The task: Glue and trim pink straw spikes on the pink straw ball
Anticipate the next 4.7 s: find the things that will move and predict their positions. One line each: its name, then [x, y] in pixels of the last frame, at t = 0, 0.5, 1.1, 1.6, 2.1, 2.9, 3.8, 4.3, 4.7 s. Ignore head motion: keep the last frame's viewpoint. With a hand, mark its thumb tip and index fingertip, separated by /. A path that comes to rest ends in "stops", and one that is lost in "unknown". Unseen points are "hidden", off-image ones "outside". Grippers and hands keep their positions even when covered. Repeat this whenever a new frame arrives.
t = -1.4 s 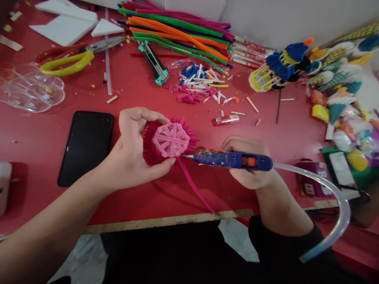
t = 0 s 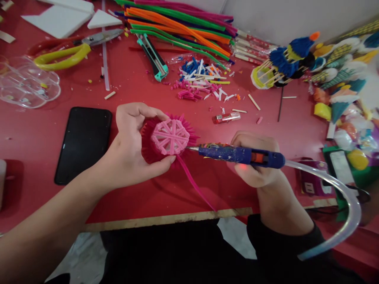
pink spiky straw ball: [170, 137] [170, 138] [171, 145] [171, 145] [171, 145] [171, 145] [170, 136] [168, 140] [169, 139]
blue hot glue gun: [242, 155] [240, 151] [264, 90] [323, 62] [336, 60] [236, 117] [221, 143] stops
left hand: [173, 159]/[166, 121] [172, 159]/[166, 121] [232, 203]/[250, 199] [296, 214]/[296, 213] unknown
right hand: [231, 160]/[243, 163] [231, 158]/[242, 160] [247, 116]/[253, 103] [266, 117]/[302, 74] [283, 120]/[328, 73] [241, 137]/[237, 116] [191, 181]/[186, 191] [195, 171]/[181, 172] [193, 172]/[180, 172]

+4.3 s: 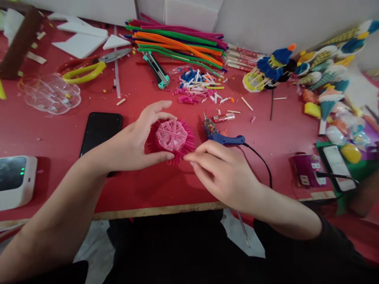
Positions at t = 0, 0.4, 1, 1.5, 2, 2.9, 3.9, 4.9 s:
pink spiky straw ball: [172, 136] [172, 135] [173, 135] [173, 135] [173, 136] [177, 134] [178, 131] [177, 130]
left hand: [176, 155]/[177, 121] [176, 155]/[177, 122] [172, 154]/[177, 118] [172, 153]/[175, 118] [174, 153]/[180, 116] [173, 154]/[171, 144] [172, 154]/[181, 154] [172, 152]/[179, 152]
right hand: [195, 160]/[183, 162] [193, 161]/[182, 163] [195, 154]/[184, 159] [190, 149]/[192, 151] [192, 140]/[192, 141] [191, 143]/[190, 142] [193, 142]/[193, 145] [191, 141]/[188, 142]

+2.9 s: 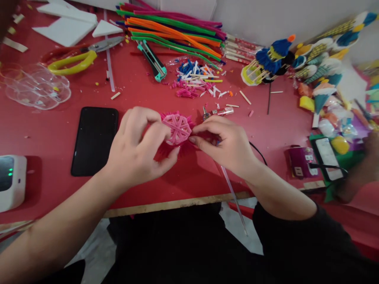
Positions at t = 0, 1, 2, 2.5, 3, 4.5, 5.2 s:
left hand: [173, 149]/[171, 140] [172, 150]/[182, 149] [172, 148]/[179, 147] [172, 144]/[177, 145] [170, 145]/[178, 144] [171, 144]/[178, 142] [174, 141]/[178, 143]
right hand: [191, 138]/[190, 137] [193, 137]/[193, 140] [191, 136]/[188, 137] [188, 133]/[183, 133] [185, 133]/[183, 132] [187, 143]/[183, 146] [188, 142]/[185, 149]

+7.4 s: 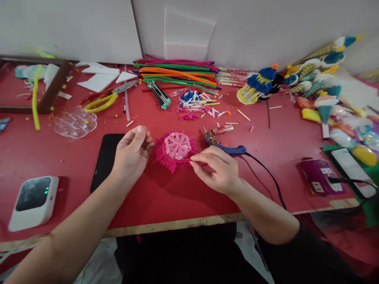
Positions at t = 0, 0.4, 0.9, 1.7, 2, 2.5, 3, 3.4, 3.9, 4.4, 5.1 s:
left hand: [146, 123]/[142, 133] [143, 120]/[140, 137] [140, 113]/[135, 110] [178, 157]/[178, 154] [180, 166]/[184, 161] [176, 160]/[173, 140] [173, 158]/[173, 137] [173, 158]/[173, 137] [186, 170]/[182, 162] [190, 178]/[186, 161] [190, 174]/[177, 140]
right hand: [192, 162]/[190, 163] [193, 162]/[190, 164] [193, 162]/[190, 164] [196, 160]/[188, 163] [197, 157]/[188, 161] [195, 158]/[187, 159] [195, 154]/[194, 157] [192, 153]/[192, 151] [192, 154]/[192, 153] [191, 157]/[191, 156] [190, 158]/[190, 157]

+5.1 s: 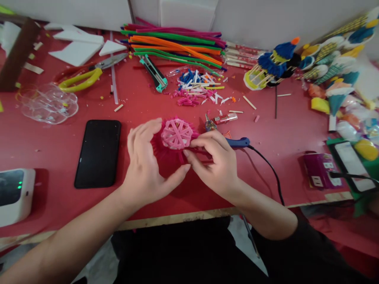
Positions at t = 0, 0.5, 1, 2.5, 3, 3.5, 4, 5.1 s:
pink spiky straw ball: [176, 135] [177, 137] [173, 143] [186, 138] [185, 137] [179, 136] [178, 135] [181, 138]
left hand: [187, 168]/[173, 128] [163, 153]/[163, 128] unknown
right hand: [188, 150]/[188, 149] [187, 152]/[188, 153] [186, 156]/[185, 155] [199, 153]/[199, 152] [196, 152]/[198, 152] [193, 153]/[196, 155] [191, 160]/[189, 161] [190, 160]/[192, 164]

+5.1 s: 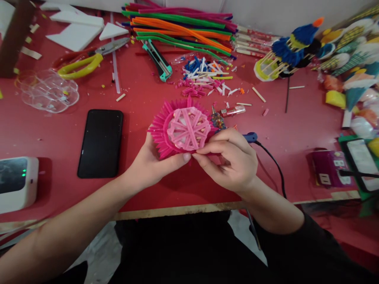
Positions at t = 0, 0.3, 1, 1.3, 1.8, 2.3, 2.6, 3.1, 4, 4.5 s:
pink spiky straw ball: [186, 129] [186, 130] [172, 120] [165, 115] [156, 110] [154, 110] [152, 107] [154, 107] [168, 114] [169, 115]
blue hot glue gun: [220, 125] [220, 125] [220, 125] [220, 125] [222, 135] [320, 76] [316, 75] [288, 111] [234, 144] [232, 146]
left hand: [200, 160]/[182, 133] [196, 157]/[181, 134] [184, 142]/[166, 124] [178, 141]/[160, 124] [174, 137]/[153, 128] [171, 135]/[155, 116] [168, 131]/[150, 112] [172, 131]/[153, 115] [180, 137]/[161, 118] [181, 137]/[162, 117]
right hand: [194, 153]/[196, 157] [197, 153]/[196, 156] [194, 154]/[196, 154] [191, 164]/[189, 169] [243, 138]/[234, 128] [272, 109]/[281, 99] [290, 106]/[273, 107] [249, 135]/[240, 126] [223, 153]/[221, 154] [222, 154]/[224, 157]

